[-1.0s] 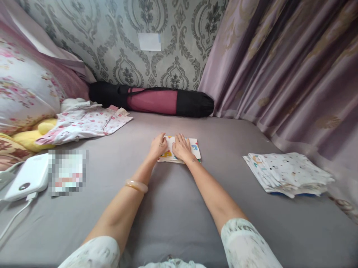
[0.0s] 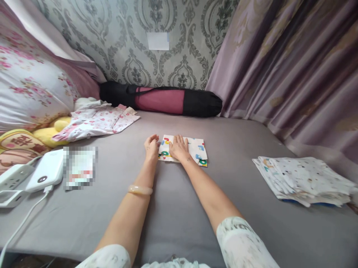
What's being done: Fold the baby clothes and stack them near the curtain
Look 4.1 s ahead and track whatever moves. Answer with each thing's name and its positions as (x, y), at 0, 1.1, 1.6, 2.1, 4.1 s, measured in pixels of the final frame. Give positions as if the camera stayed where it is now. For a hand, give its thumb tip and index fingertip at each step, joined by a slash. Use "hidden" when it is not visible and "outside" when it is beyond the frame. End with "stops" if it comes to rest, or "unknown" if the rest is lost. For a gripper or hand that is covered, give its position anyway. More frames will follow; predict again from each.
folded white baby garment with multicolored print: (182, 150) (182, 149) (183, 150) (183, 149) (199, 150)
left hand: (157, 140)/(157, 135) (179, 145)/(180, 138) (181, 144)/(179, 139) (180, 145)/(177, 139) (184, 141)/(183, 140)
right hand: (169, 142)/(174, 136) (182, 146)/(182, 138) (186, 144)/(190, 138) (190, 144)/(194, 139) (222, 151)/(224, 151)

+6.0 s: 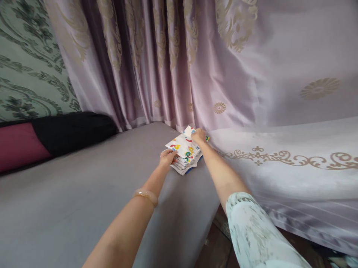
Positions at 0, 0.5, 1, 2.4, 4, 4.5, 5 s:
folded white baby garment with multicolored print: (186, 147) (185, 147) (186, 148) (169, 162) stops
left hand: (180, 150)/(177, 152) (178, 152)/(176, 153) (178, 153)/(176, 152) (63, 212)/(57, 222) unknown
right hand: (192, 135)/(192, 134) (192, 139)/(194, 134) (190, 136)/(191, 137) (166, 142)/(168, 136) (82, 196)/(84, 191) (82, 197)/(84, 192) (81, 197)/(82, 194)

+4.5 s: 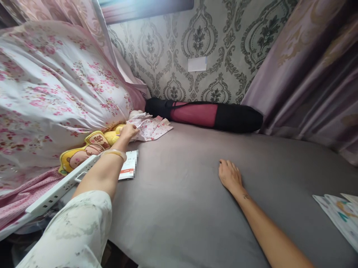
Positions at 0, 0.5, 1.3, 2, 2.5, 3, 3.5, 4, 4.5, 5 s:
pink and white long-sleeved baby shirt: (151, 129) (163, 125) (235, 147) (228, 150) (232, 176) (229, 184) (247, 150) (245, 131) (236, 143) (238, 149)
left hand: (140, 131)/(137, 131) (168, 109)/(167, 110) (228, 132)/(237, 118) (209, 125)/(212, 116) (206, 147)/(201, 150) (204, 157)/(202, 158) (204, 106)/(204, 105) (213, 91)/(212, 93) (206, 94)/(209, 96) (205, 98)/(205, 101)
right hand: (222, 165)/(221, 163) (221, 165)/(219, 163) (225, 156)/(221, 156) (241, 153)/(240, 152) (248, 156)/(244, 155) (247, 161)/(254, 169) (300, 111)/(288, 113) (304, 97)/(291, 101) (285, 99)/(284, 105) (292, 101)/(289, 112)

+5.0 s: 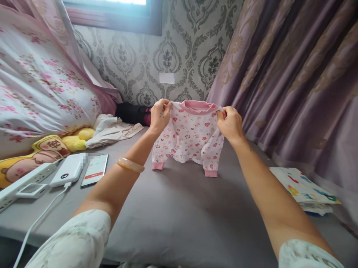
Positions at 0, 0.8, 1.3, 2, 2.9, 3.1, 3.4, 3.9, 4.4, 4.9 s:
pink and white long-sleeved baby shirt: (189, 136) (178, 181) (175, 192) (176, 171) (176, 173) (176, 171) (178, 169) (175, 166) stops
left hand: (170, 104)/(171, 106) (167, 127)/(164, 130) (167, 150)/(166, 153) (168, 140)/(166, 141) (174, 141)/(172, 141) (176, 140)/(175, 138) (191, 148)/(193, 150) (197, 152)/(199, 152) (200, 154)/(201, 150) (202, 154)/(203, 152)
right hand: (218, 109)/(218, 115) (207, 132)/(214, 137) (196, 154)/(196, 155) (194, 144)/(194, 145) (188, 143)/(188, 143) (198, 142)/(198, 141) (215, 167)/(218, 172) (216, 173)/(218, 173) (237, 150)/(236, 150) (236, 159)/(237, 160)

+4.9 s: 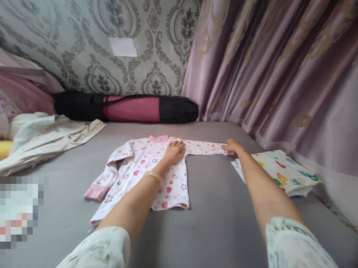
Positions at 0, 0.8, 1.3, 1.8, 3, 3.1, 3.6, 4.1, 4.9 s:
left hand: (185, 150)/(186, 145) (187, 151)/(187, 146) (187, 151)/(187, 145) (186, 152)/(186, 145) (159, 173)/(159, 172) (152, 176)/(152, 174) (110, 168)/(112, 172) (104, 183)/(95, 186) unknown
right hand: (222, 148)/(224, 148) (189, 139)/(187, 138) (189, 141)/(187, 139) (195, 148)/(196, 142) (161, 146)/(165, 139) (161, 144)/(166, 137) (145, 148)/(146, 142) (137, 143)/(141, 139) (132, 147)/(137, 140)

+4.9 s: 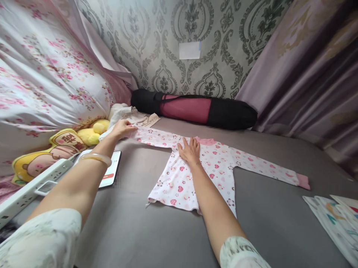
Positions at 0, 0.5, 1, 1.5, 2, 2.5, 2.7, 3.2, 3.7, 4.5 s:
right hand: (179, 144)/(184, 138) (179, 144)/(184, 138) (180, 144)/(184, 138) (179, 144)/(185, 138) (179, 144)/(184, 138) (218, 173)/(213, 164) (238, 195)/(235, 198) (232, 217)/(239, 226) (241, 217)/(231, 207) (234, 175)/(234, 182)

